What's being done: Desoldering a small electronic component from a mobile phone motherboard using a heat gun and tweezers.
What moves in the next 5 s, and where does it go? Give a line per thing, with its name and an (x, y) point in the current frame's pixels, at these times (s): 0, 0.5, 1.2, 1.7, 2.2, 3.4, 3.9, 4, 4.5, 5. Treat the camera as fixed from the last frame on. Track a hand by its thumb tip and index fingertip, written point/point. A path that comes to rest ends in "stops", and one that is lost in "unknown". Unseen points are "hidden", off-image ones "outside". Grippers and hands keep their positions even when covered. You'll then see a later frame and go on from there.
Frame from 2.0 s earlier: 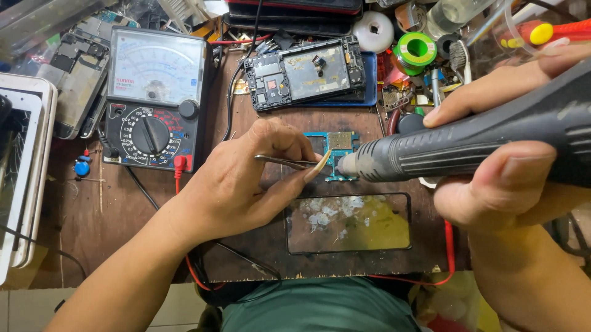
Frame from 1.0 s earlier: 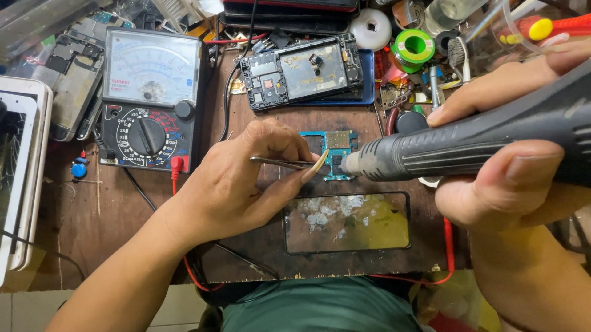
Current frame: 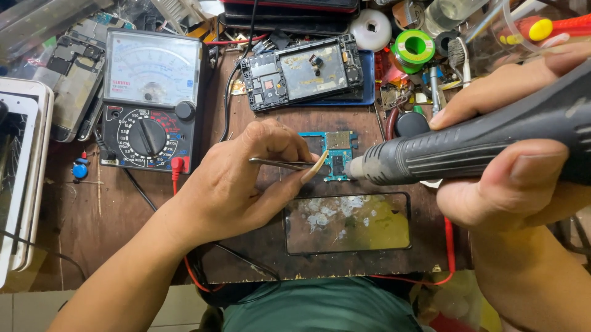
right hand: (524, 140)/(443, 128) (530, 134)/(437, 119) (537, 133)/(446, 124) (527, 155)/(437, 126) (524, 150)/(435, 128) (526, 143)/(441, 130) (534, 135)/(447, 125) (519, 150)/(437, 125) (528, 150)/(443, 133) (537, 148)/(449, 120)

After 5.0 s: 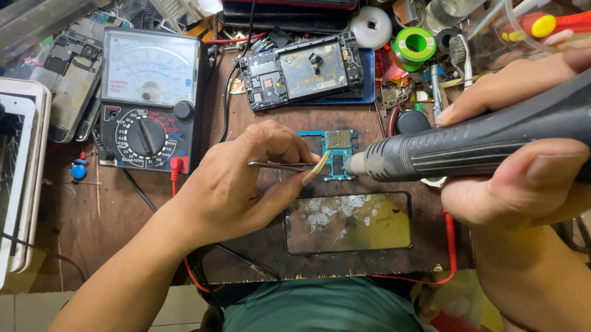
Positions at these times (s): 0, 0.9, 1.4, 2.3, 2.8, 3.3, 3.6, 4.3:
left hand: (308, 174)/(295, 156) (307, 173)/(288, 160) (307, 173)/(289, 157) (306, 180)/(288, 164) (304, 178)/(286, 163) (305, 179)/(288, 167) stops
right hand: (540, 146)/(450, 118) (538, 157)/(447, 137) (535, 143)/(445, 126) (571, 142)/(452, 113) (563, 151)/(448, 124) (561, 150)/(457, 134) (552, 149)/(458, 125) (570, 143)/(460, 118)

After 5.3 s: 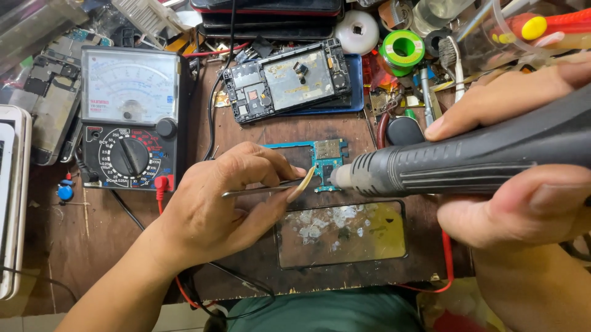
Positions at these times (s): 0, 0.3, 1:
black heat gun: (469, 161) (473, 153) (477, 152)
metal tweezers: (263, 189) (260, 186) (250, 196)
left hand: (289, 195)/(270, 179) (291, 191)/(264, 176) (282, 192)/(254, 194)
right hand: (564, 177)/(438, 124) (560, 156)/(440, 132) (551, 163)/(507, 128)

